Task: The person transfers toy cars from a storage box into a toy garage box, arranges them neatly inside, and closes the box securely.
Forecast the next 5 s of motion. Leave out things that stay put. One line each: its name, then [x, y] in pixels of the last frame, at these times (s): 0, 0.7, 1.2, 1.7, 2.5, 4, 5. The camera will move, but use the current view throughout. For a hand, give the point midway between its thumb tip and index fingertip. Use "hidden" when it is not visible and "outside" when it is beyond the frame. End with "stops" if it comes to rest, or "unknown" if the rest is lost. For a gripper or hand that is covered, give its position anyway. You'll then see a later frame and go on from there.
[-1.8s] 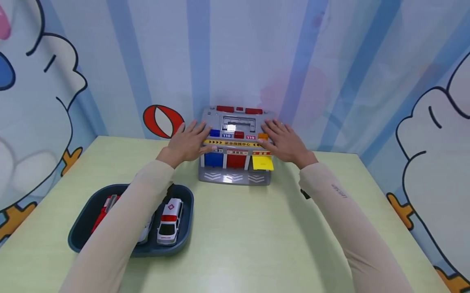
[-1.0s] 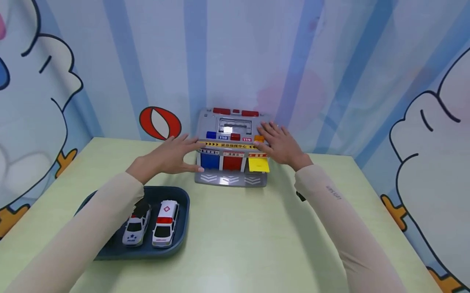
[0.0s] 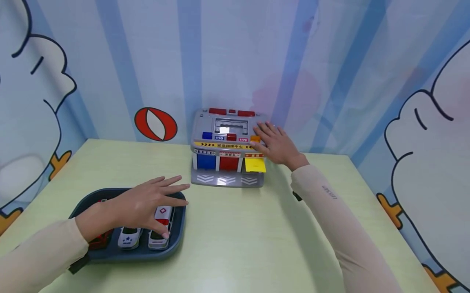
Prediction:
white toy ambulance: [161, 225] [161, 225] [161, 228] [161, 228] [162, 227] [175, 207] [232, 211]
left hand: [185, 213] [172, 232] [173, 233] [173, 233] [175, 232] [186, 215] [233, 218]

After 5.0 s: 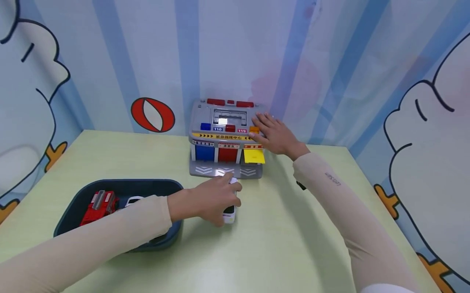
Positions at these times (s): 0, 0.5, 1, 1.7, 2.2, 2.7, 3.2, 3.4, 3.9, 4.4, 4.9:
white toy ambulance: [231, 203] [245, 200] [251, 193] [252, 186] [254, 182] hidden hidden hidden hidden hidden hidden
left hand: [232, 210] [243, 208] [251, 201] [253, 191] [256, 188] [253, 184] [253, 182] [250, 181] stops

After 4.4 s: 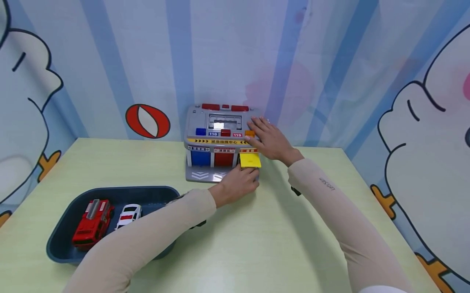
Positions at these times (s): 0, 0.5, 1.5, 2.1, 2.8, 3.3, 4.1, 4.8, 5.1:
left hand: [248, 181] [249, 181] [248, 178] [248, 180] [245, 187] [240, 193] [243, 192] [244, 188] [245, 185]

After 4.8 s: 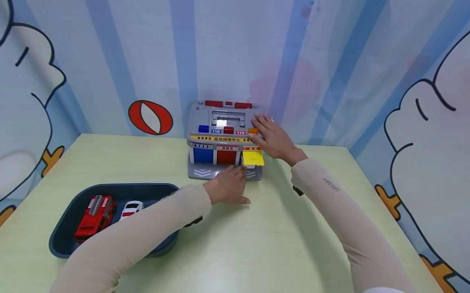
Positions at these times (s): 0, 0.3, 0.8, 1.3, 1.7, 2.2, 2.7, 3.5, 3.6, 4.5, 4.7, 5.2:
left hand: [247, 187] [247, 183] [250, 186] [261, 195] [257, 187] [255, 187] [251, 190] stops

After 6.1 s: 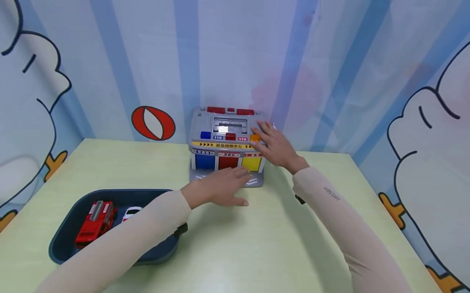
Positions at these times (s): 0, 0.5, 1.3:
left hand: [249, 187] [235, 166] [225, 130]

